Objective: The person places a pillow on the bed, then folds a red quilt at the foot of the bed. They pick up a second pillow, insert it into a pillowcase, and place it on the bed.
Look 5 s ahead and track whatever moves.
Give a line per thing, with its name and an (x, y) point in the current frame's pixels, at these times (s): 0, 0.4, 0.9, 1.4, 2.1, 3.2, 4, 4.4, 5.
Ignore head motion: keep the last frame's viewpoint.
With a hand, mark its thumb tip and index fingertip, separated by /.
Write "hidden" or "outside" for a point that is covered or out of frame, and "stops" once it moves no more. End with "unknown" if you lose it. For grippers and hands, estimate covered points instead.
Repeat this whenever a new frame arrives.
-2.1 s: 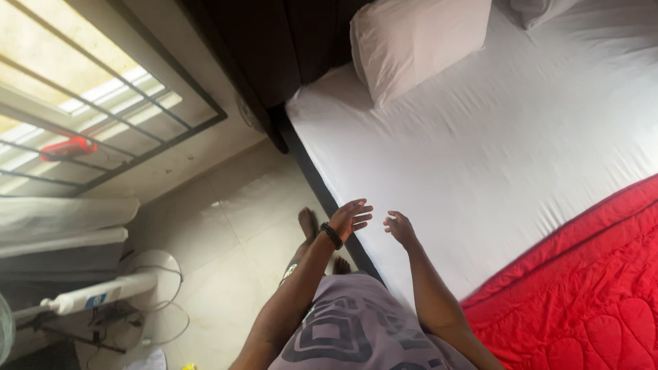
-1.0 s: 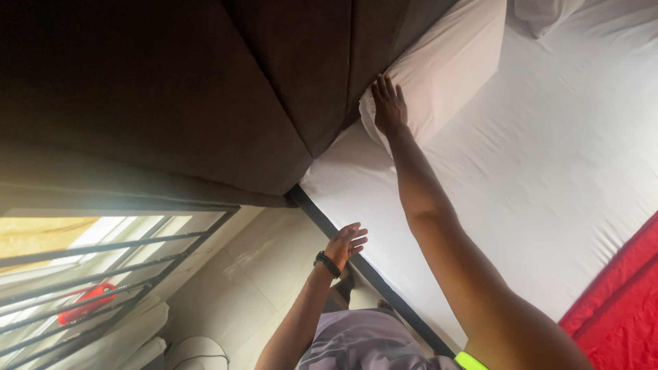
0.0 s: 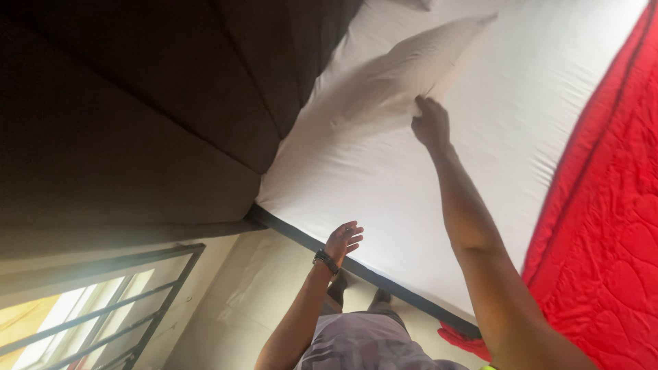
pillow in a white pillowcase: (411, 74) (461, 124) (494, 258) (556, 333) outside outside outside outside outside
left hand: (353, 228)/(355, 223) (360, 207)/(345, 188) (392, 199)/(364, 177) (445, 251)/(432, 237) (487, 291)/(485, 279) outside outside outside outside
right hand: (420, 114)/(419, 96) (532, 126)/(542, 112) (545, 272)/(560, 249) (605, 337)/(600, 341) outside outside outside outside outside

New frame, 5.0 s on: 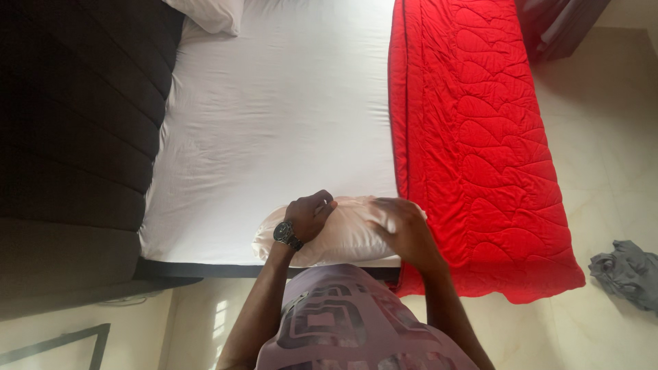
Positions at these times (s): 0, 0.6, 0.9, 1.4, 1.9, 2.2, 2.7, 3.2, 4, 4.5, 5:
pillow in a white pillowcase: (341, 231) (341, 217) (348, 216) (362, 226) (372, 234) (360, 242) (363, 241) (382, 238) (366, 242) (373, 247) (371, 256)
left hand: (334, 202)/(329, 203) (286, 224)/(262, 208) (291, 221)/(270, 208) (309, 224)/(306, 211) (336, 270)/(353, 229) outside/(388, 362) outside/(386, 339) (372, 290)/(377, 229) (311, 227)/(314, 216) (321, 221)/(325, 221) (329, 225)/(331, 223)
right hand: (370, 223)/(373, 204) (364, 212)/(366, 195) (340, 219)/(325, 207) (309, 251)/(321, 207) (318, 250)/(321, 225) (315, 262)/(320, 228) (317, 260)/(322, 228) (324, 259)/(331, 218) (336, 229)/(331, 224) (337, 226)/(342, 227) (337, 255)/(341, 249)

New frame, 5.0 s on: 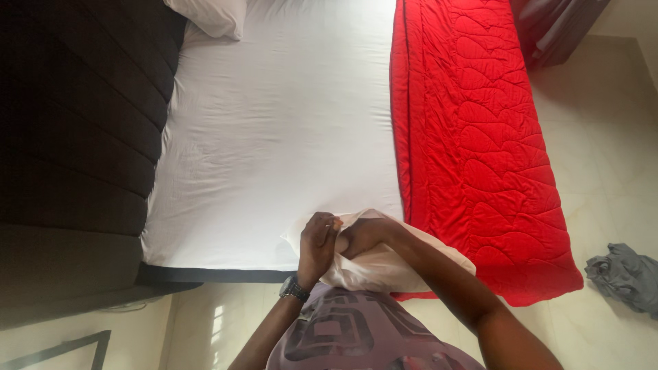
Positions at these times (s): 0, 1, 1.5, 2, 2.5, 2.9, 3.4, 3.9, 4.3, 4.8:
pillow in a white pillowcase: (378, 255) (362, 246) (364, 249) (358, 252) (347, 250) (353, 247) (351, 242) (342, 248) (342, 248) (335, 248)
left hand: (338, 224)/(339, 222) (319, 221)/(313, 222) (316, 218)/(311, 221) (316, 218)/(313, 218) (291, 211)/(287, 216) (281, 209)/(278, 215) (319, 205)/(314, 206) (385, 241)/(411, 234) (391, 236)/(403, 225) (383, 235)/(397, 224)
right hand: (343, 254)/(347, 249) (333, 223)/(330, 220) (326, 236)/(321, 225) (323, 242)/(320, 236) (323, 228)/(325, 220) (388, 252)/(392, 241) (404, 239)/(410, 241) (399, 241)/(402, 241) (392, 242)/(401, 242) (387, 241)/(393, 236)

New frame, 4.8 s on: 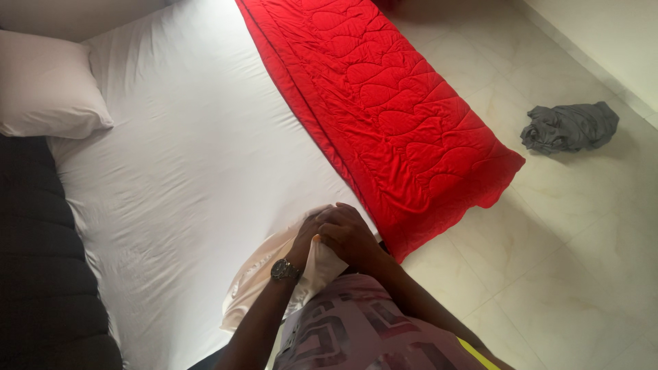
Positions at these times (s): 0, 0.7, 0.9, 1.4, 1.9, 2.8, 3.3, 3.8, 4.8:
pillow in a white pillowcase: (283, 269) (297, 267) (298, 269) (286, 266) (271, 263) (279, 244) (276, 240) (282, 252) (282, 242)
left hand: (326, 229)/(332, 212) (343, 228)/(349, 218) (346, 234)/(354, 223) (327, 224)/(333, 215) (313, 225)/(315, 223) (262, 231)/(264, 226) (282, 255)/(245, 215) (243, 237)/(243, 251) (162, 274)/(178, 280)
right hand: (318, 238)/(320, 231) (363, 233)/(364, 218) (364, 227)/(360, 217) (335, 230)/(335, 210) (331, 257)/(334, 207) (325, 232)/(324, 209) (313, 238)/(313, 216) (323, 222)/(320, 206) (368, 163)/(363, 168)

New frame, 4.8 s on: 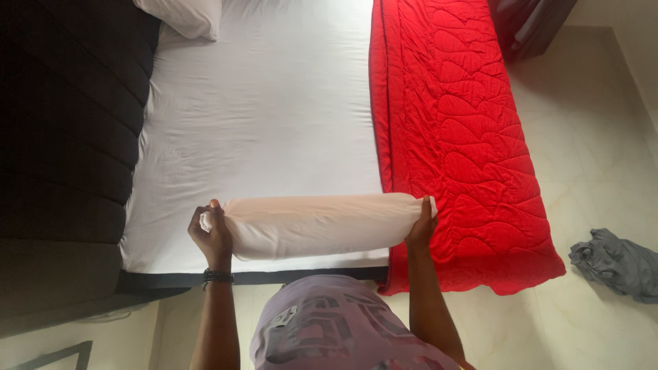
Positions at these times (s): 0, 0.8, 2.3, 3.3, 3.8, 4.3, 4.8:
pillow in a white pillowcase: (317, 226) (317, 247) (306, 227) (302, 220) (304, 220) (287, 201) (282, 176)
left hand: (213, 200)/(220, 211) (221, 255)/(223, 264) (286, 228)/(240, 248) (317, 231)/(299, 205) (304, 219)/(301, 213) (284, 190)/(280, 187) (267, 156)/(263, 161)
right hand: (428, 198)/(420, 199) (405, 225)/(400, 233) (382, 232)/(390, 209) (379, 229)/(388, 205) (374, 224)/(385, 200) (362, 210)/(370, 186) (359, 172)/(363, 166)

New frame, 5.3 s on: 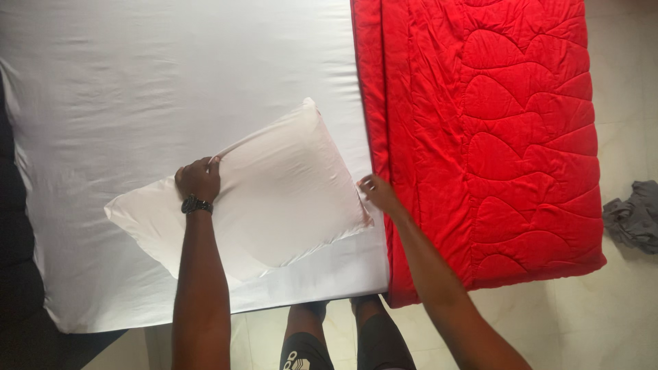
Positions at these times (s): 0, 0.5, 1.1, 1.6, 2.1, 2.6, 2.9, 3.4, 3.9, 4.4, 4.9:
pillow in a white pillowcase: (252, 200) (252, 197) (258, 189) (255, 238) (186, 279) (55, 269) outside outside outside outside outside
left hand: (215, 158)/(212, 160) (208, 198)/(171, 195) (187, 243)/(189, 256) (197, 300)/(198, 301) (159, 350)/(158, 338) (117, 339)/(127, 323) (91, 313)/(84, 304) (69, 286)/(73, 278) (109, 285)/(80, 309) (194, 292)/(158, 296) (263, 245)/(250, 230)
right hand: (361, 184)/(362, 183) (359, 202)/(357, 205) (354, 158)/(354, 171) (336, 161)/(341, 164) (262, 169)/(272, 166) (113, 151)/(119, 137) (73, 122)/(79, 104) (45, 93)/(38, 81) (80, 168)/(70, 137) (244, 220)/(249, 212) (364, 183)/(365, 173)

